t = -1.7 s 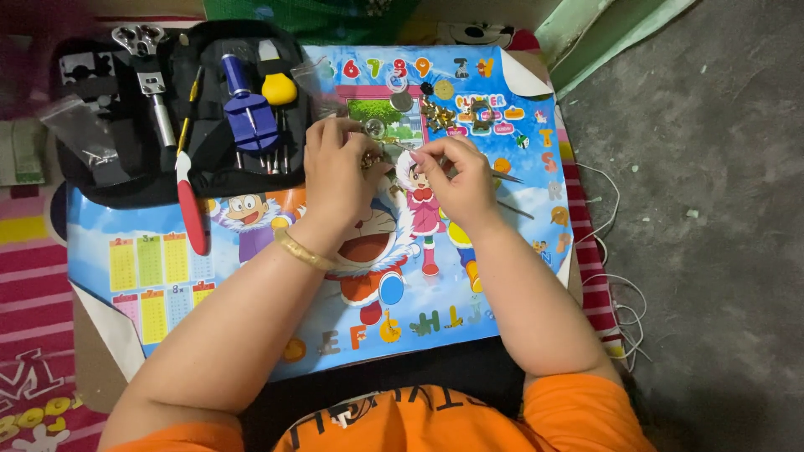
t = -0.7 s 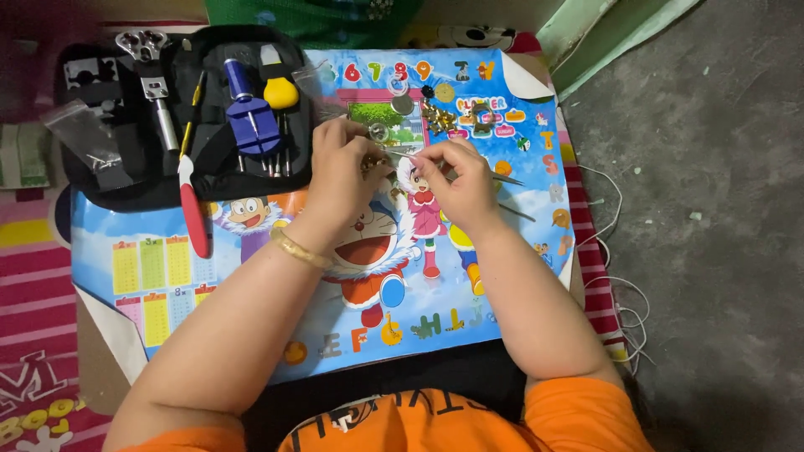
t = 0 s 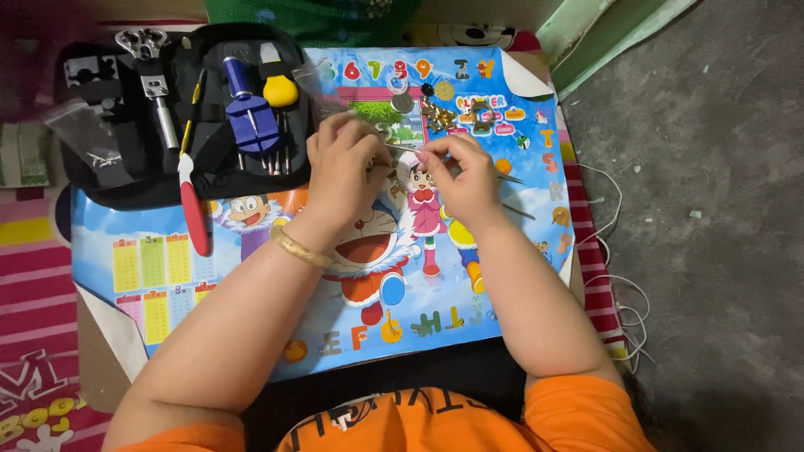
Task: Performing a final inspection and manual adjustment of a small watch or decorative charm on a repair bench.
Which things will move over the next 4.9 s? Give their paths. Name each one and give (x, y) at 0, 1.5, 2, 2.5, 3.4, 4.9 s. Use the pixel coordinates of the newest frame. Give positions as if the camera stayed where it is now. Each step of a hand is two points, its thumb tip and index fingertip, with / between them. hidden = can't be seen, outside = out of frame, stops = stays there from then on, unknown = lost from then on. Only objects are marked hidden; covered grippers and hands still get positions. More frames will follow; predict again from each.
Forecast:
left hand: (386, 171)/(380, 167) (393, 153)/(396, 126) (392, 150)/(401, 134) (396, 151)/(402, 141) stops

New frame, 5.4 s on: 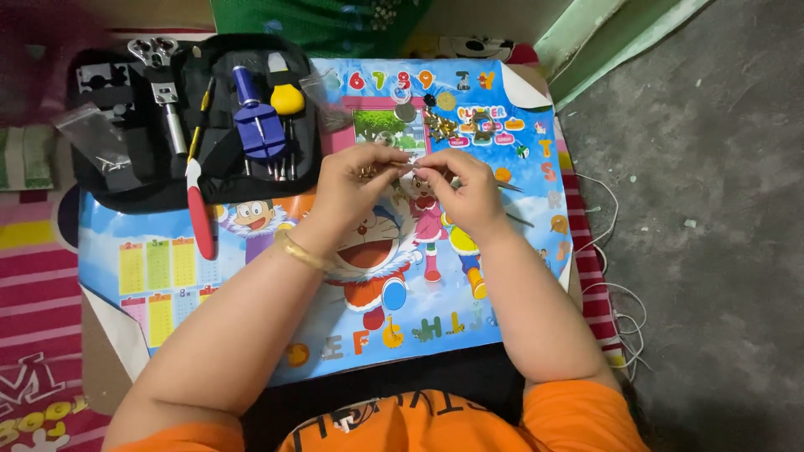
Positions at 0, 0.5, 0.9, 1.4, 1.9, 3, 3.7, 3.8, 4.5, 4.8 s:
thin metal pin tool: (411, 164) (416, 160) (421, 158) (430, 153) (422, 156) (427, 155) (426, 155) (425, 155) (426, 146) (429, 144)
left hand: (405, 170)/(410, 157) (405, 166)/(405, 148) (411, 170)/(410, 145) (410, 177)/(407, 153) (405, 169)/(410, 146) (409, 167)/(426, 151) (403, 170)/(420, 163) (399, 167)/(423, 159) (386, 163)/(406, 142) (393, 168)/(408, 142)
right hand: (420, 167)/(415, 163) (428, 161)/(424, 170) (435, 156)/(429, 165) (445, 148)/(441, 152) (434, 152)/(431, 155) (439, 151)/(436, 154) (442, 152)/(438, 154) (440, 152)/(436, 153) (449, 146)/(445, 146) (448, 143)/(446, 144)

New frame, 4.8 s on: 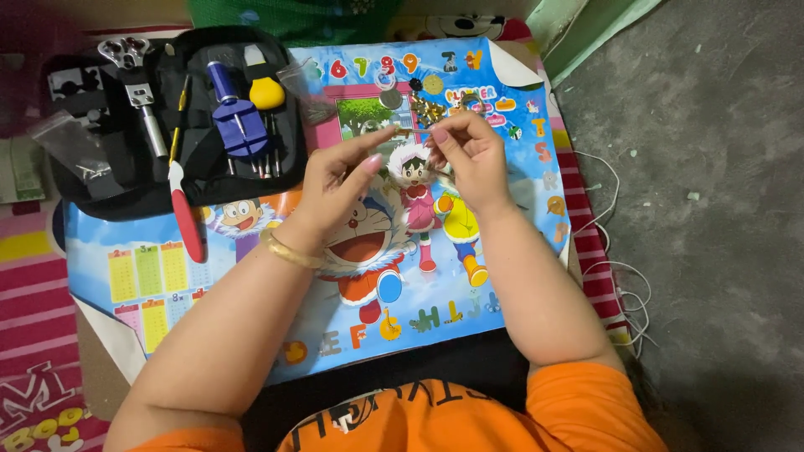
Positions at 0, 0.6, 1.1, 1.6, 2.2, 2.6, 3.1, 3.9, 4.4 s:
thin metal pin tool: (416, 131) (411, 132) (408, 139) (407, 144) (405, 141) (403, 147) (404, 143) stops
left hand: (378, 158)/(393, 130) (376, 155)/(391, 126) (382, 160)/(396, 142) (381, 152)/(401, 138) (383, 155)/(403, 144) (381, 151)/(402, 142) (380, 153)/(404, 144) (379, 147)/(403, 140) (375, 151)/(396, 147)
right hand: (436, 128)/(434, 129) (429, 135)/(424, 136) (423, 137)/(416, 137) (411, 148)/(408, 148) (418, 142)/(411, 143) (413, 149)/(406, 149) (414, 146)/(408, 146) (419, 142)/(411, 141) (421, 141)/(414, 141)

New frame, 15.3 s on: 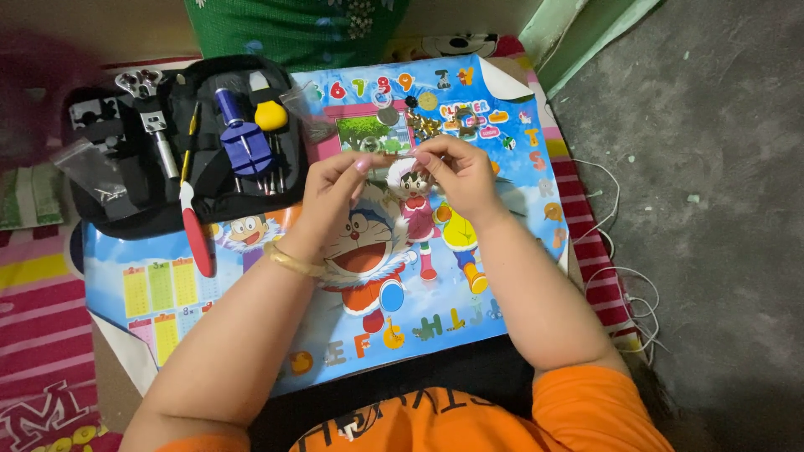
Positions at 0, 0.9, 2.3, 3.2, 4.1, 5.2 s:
left hand: (370, 160)/(390, 160) (372, 162)/(391, 160) (395, 168)/(392, 162) (396, 177)/(386, 173) (344, 161)/(357, 151) (337, 158)/(342, 147)
right hand: (416, 155)/(409, 156) (416, 155)/(409, 158) (415, 157)/(410, 171) (452, 127)/(442, 134) (413, 158)/(407, 166) (460, 122)/(451, 140)

